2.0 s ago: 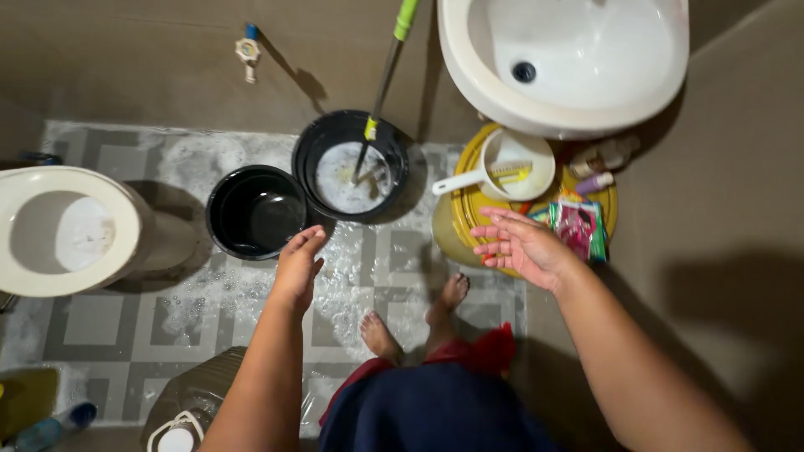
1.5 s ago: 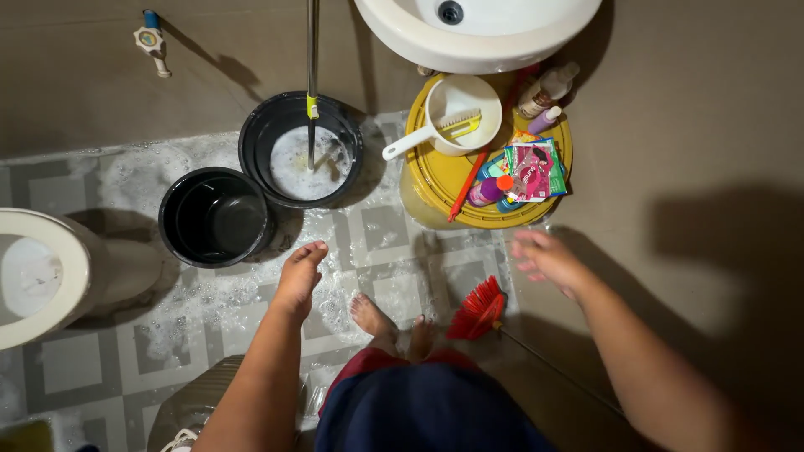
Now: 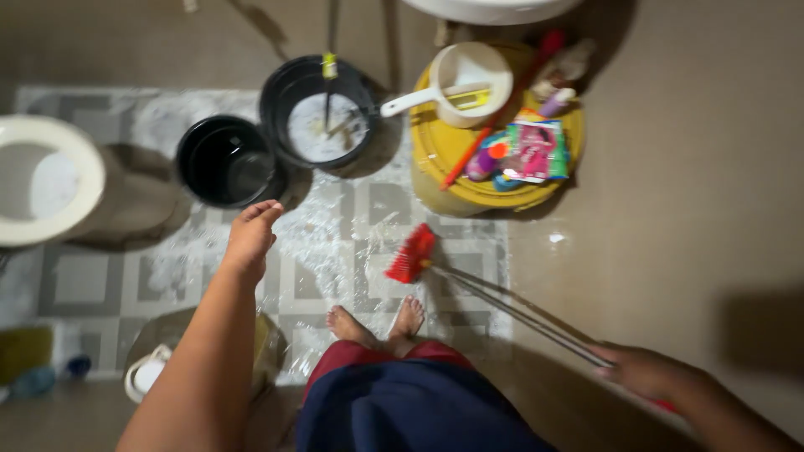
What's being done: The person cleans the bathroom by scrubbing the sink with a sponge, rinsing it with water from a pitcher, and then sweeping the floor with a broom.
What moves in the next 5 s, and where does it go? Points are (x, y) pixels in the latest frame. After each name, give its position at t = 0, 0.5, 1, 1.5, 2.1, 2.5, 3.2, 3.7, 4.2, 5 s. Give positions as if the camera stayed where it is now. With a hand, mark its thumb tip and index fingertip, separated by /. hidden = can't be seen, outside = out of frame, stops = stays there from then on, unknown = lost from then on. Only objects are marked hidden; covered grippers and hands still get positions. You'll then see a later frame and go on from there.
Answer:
red broom with metal handle: (502, 308) (387, 279) (356, 264) (296, 193) (287, 166) (350, 192) (275, 184) (245, 303) (232, 315) (242, 327)
left hand: (278, 206)/(278, 203) (172, 285)/(177, 281) (123, 305)/(131, 301) (148, 206)/(155, 201) (161, 165)/(168, 166) (176, 218)/(183, 218) (155, 345)/(149, 351) outside outside outside
right hand: (604, 364)/(592, 341) (494, 314)/(495, 300) (497, 296)/(484, 268) (404, 229)/(397, 208) (383, 201)/(377, 196) (489, 202)/(467, 191) (391, 112)/(362, 113) (330, 214)/(321, 216) (301, 216)/(307, 213) (305, 231)/(307, 225)

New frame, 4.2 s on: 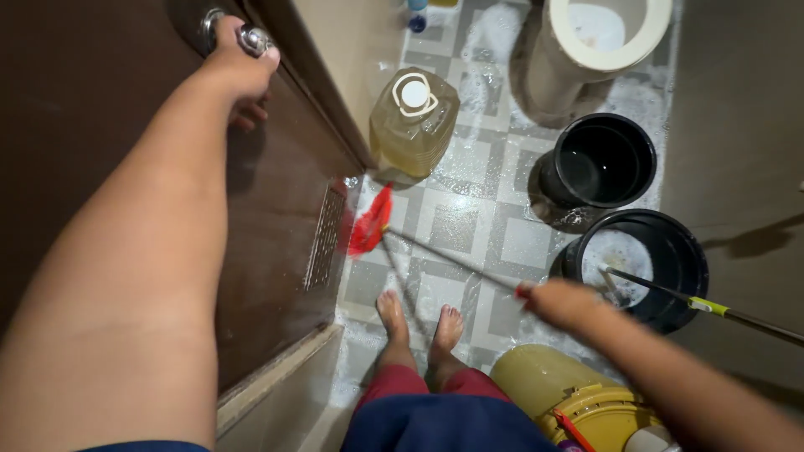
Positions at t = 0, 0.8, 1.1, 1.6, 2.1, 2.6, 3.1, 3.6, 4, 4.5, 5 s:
red broom with metal handle: (442, 255) (431, 272) (478, 272) (431, 299) (498, 245) (464, 252) (469, 245) (521, 270) (516, 273) (526, 144) (533, 108)
left hand: (275, 56)/(246, 31) (286, 42)/(251, 29) (277, 41)/(245, 29) (280, 36)/(246, 23) (287, 42)/(253, 31) (273, 48)/(238, 37) (282, 52)/(247, 37) (354, 141)/(310, 86) (369, 160)/(341, 112) (427, 98)/(402, 51) (416, 89)/(386, 53)
right hand: (523, 305)/(524, 306) (507, 308)/(511, 304) (583, 273)/(581, 269) (529, 308)/(530, 305) (606, 273)/(612, 253) (575, 314)/(557, 285) (527, 327)/(526, 318) (535, 359)/(543, 353) (543, 372)/(546, 361) (545, 231)/(549, 221) (571, 175)/(573, 171)

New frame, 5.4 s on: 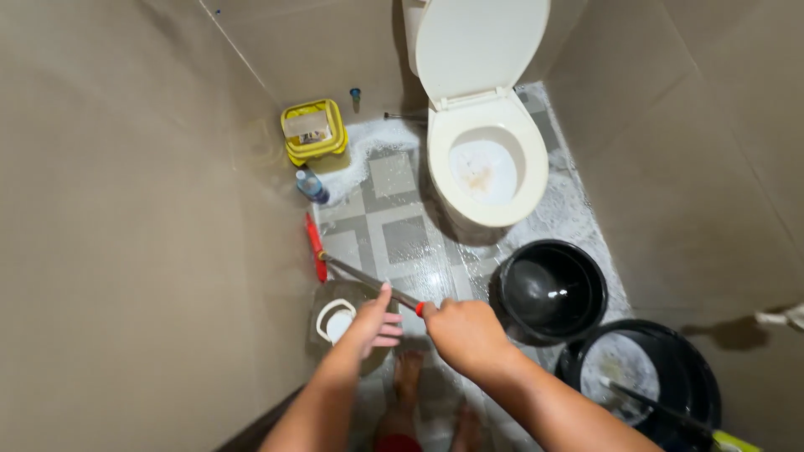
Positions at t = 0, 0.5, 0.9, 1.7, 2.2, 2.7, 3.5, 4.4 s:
red broom with metal handle: (364, 279) (418, 262) (414, 233) (382, 186) (421, 233) (455, 301) (400, 184) (536, 391)
left hand: (384, 290)/(389, 304) (452, 283)/(446, 295) (437, 266)/(430, 280) (410, 213)/(401, 224) (442, 276)/(435, 283) (490, 346)/(484, 354) (348, 248)/(331, 244) (405, 309)/(400, 309)
right hand: (441, 326)/(438, 315) (471, 325)/(468, 316) (442, 323)/(443, 286) (413, 246)/(418, 227) (446, 311)/(451, 292) (501, 424)/(506, 389) (426, 248)/(426, 237) outside

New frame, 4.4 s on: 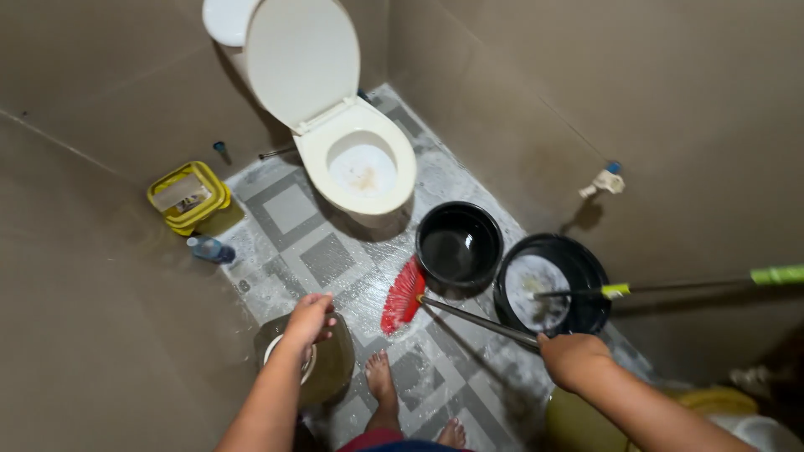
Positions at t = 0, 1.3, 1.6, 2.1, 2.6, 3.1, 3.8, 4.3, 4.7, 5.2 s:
red broom with metal handle: (471, 318) (565, 418) (519, 409) (482, 404) outside (608, 400) (745, 364) stops
white plastic dipper with yellow brush: (726, 404) (726, 404) (726, 404) (726, 404) (726, 404) (726, 404) (726, 404) outside (638, 435) (606, 381)
left hand: (331, 296)/(330, 299) (361, 312)/(358, 315) (357, 291)/(355, 292) (375, 250)/(372, 255) (405, 234)/(402, 239) (502, 275)/(493, 276) (651, 352)/(649, 324) (607, 448)/(607, 426) (578, 384)/(586, 378) (529, 355)/(537, 342)
right hand: (556, 354)/(548, 343) outside outside outside outside (673, 369)/(673, 377) (657, 417)/(633, 395) outside outside outside

